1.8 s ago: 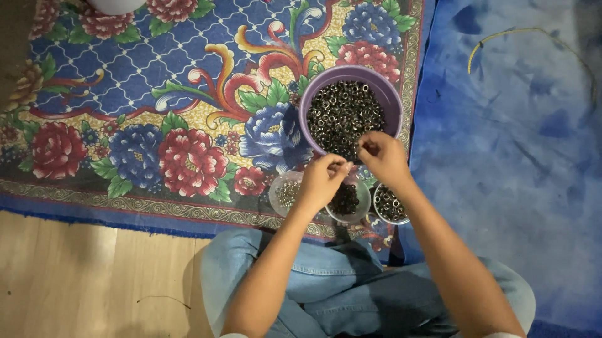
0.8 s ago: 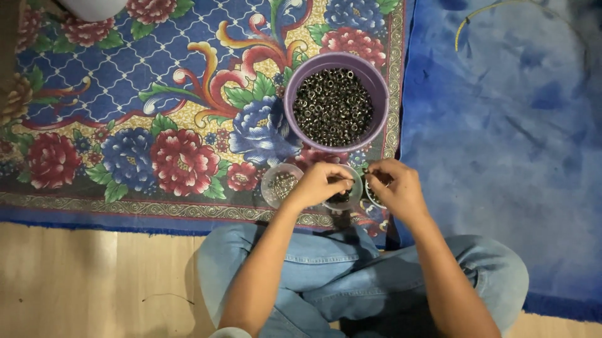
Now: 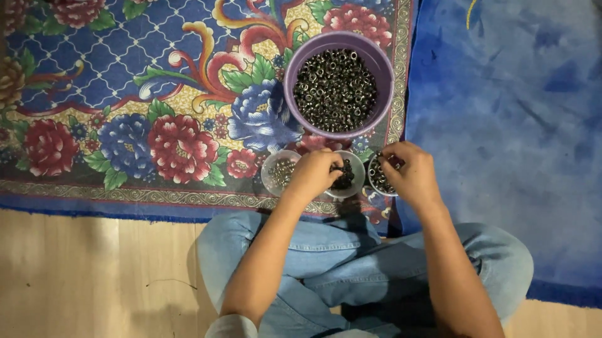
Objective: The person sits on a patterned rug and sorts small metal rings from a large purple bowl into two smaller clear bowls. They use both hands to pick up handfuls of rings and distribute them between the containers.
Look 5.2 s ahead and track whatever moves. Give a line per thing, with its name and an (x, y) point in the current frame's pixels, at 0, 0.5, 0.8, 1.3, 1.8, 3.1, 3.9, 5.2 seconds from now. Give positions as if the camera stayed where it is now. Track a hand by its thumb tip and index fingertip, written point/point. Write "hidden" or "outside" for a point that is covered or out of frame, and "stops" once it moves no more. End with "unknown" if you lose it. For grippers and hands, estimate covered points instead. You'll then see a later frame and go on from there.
small dark metal ring: hidden hidden hidden hidden hidden (343, 113) (332, 106) (350, 156)
left hand: (339, 176)/(341, 171) (327, 225)/(323, 218) (329, 224)/(322, 215) (333, 217)/(324, 212) (351, 211)/(350, 216) (326, 153)/(330, 148) (321, 144)/(322, 139) (346, 161)/(347, 156)
right hand: (381, 163)/(382, 156) (382, 164)/(382, 156) (383, 166)/(381, 156) (386, 165)/(382, 156) (386, 164)/(384, 155) (346, 118)/(343, 114) (332, 111)/(331, 102) (353, 163)/(348, 152)

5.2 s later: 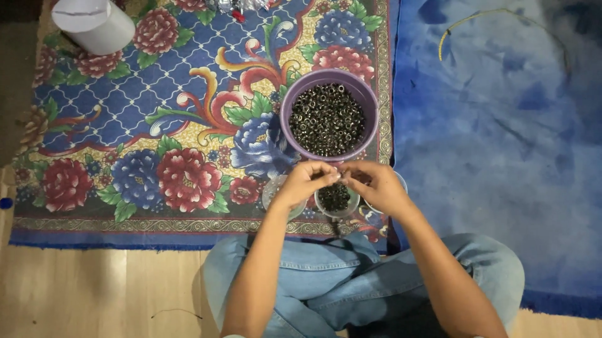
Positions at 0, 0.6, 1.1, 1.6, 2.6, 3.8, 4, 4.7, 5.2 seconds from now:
small dark metal ring: (340, 175) (391, 177) hidden hidden hidden hidden hidden hidden hidden
pinch of small dark metal rings: hidden hidden hidden hidden hidden (330, 127) (331, 129) (344, 142) (335, 137)
left hand: (337, 180)/(338, 175) (329, 170)/(333, 164) (322, 164)/(324, 159) (323, 161)/(324, 159) (317, 165)/(315, 163) (317, 160)/(316, 159) (317, 164)/(317, 163) (320, 167)/(319, 165) (326, 151)/(326, 146)
right hand: (344, 181)/(338, 171) (394, 181)/(393, 180) (393, 176)/(399, 167) (373, 168)/(375, 163) (314, 149)/(311, 141) (330, 132)/(329, 128) (331, 131)/(330, 127) (344, 142)/(343, 137) (334, 135)/(335, 130)

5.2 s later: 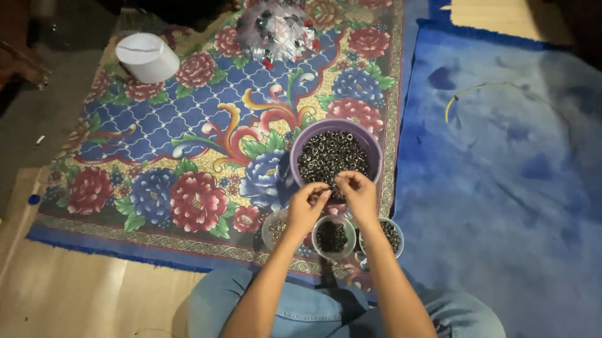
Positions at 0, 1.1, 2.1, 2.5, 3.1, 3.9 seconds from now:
pinch of small dark metal rings: (337, 181) (339, 182) (352, 181) (351, 183) (331, 195) (332, 210)
left hand: (328, 193)/(328, 188) (322, 188)/(322, 184) (338, 206)/(338, 202) (358, 235)/(362, 227) (328, 198)/(334, 191) (326, 217)/(330, 213)
right hand: (336, 179)/(338, 175) (341, 181)/(341, 176) (355, 177)/(355, 172) (351, 178)/(353, 172) (334, 197)/(332, 191) (336, 212)/(333, 208)

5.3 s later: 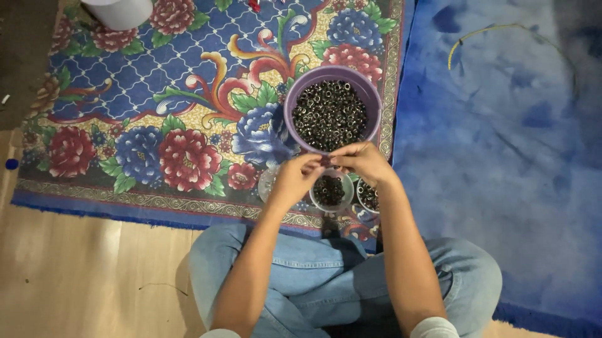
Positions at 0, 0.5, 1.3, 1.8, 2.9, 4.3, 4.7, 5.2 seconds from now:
pinch of small dark metal rings: (326, 161) (328, 167) (346, 164) (341, 164) (385, 164) hidden hidden hidden
left hand: (323, 171)/(324, 159) (325, 162)/(326, 159) (343, 180)/(344, 163) (345, 174)/(342, 160) (347, 179)/(346, 170) (341, 168)/(342, 162) (327, 158)/(328, 156) (321, 141)/(322, 142)
right hand: (333, 163)/(332, 153) (334, 169)/(331, 161) (346, 167)/(345, 157) (343, 167)/(340, 157) (384, 170)/(381, 159) (379, 195)/(379, 190) (376, 180)/(379, 180) (367, 179)/(369, 178)

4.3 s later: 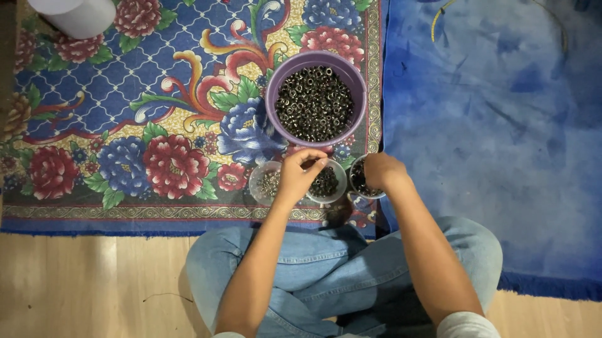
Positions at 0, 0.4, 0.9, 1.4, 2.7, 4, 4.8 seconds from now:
pinch of small dark metal rings: hidden hidden hidden hidden (336, 133) (316, 162) (316, 158)
left hand: (327, 162)/(327, 155) (313, 151)/(314, 149) (306, 134)/(308, 134) (311, 137)/(311, 134) (330, 136)/(330, 132) (313, 164)/(314, 160) (311, 162)/(311, 157)
right hand: (371, 183)/(371, 177) (366, 168)/(370, 168) (357, 168)/(359, 167) (351, 167)/(355, 162) (335, 139)/(334, 130) (315, 167)/(311, 157) (322, 164)/(316, 157)

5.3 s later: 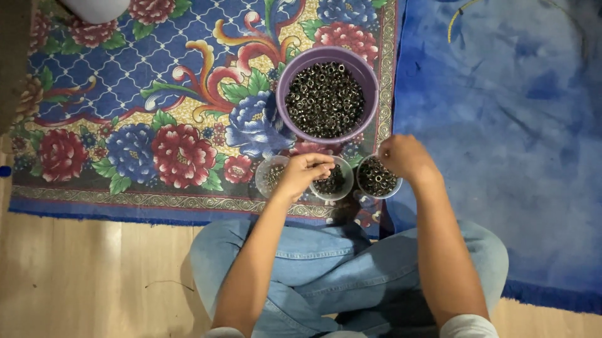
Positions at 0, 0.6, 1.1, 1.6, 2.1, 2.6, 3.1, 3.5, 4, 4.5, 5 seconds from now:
left hand: (327, 167)/(330, 158) (328, 170)/(333, 157) (330, 164)/(329, 157) (330, 168)/(331, 154) (327, 160)/(328, 160) (326, 157)/(329, 160) (328, 162)/(330, 160) (320, 158)/(320, 155) (273, 176)/(274, 177) (291, 174)/(290, 165) (305, 180)/(301, 166)
right hand: (383, 158)/(379, 159) (342, 161)/(338, 152) (335, 168)/(330, 163) (339, 159)/(335, 157) (345, 157)/(342, 152) (342, 162)/(338, 153) (357, 168)/(354, 158) (324, 166)/(325, 161) (331, 169)/(329, 167) (335, 177)/(333, 178) (332, 118)/(326, 116)

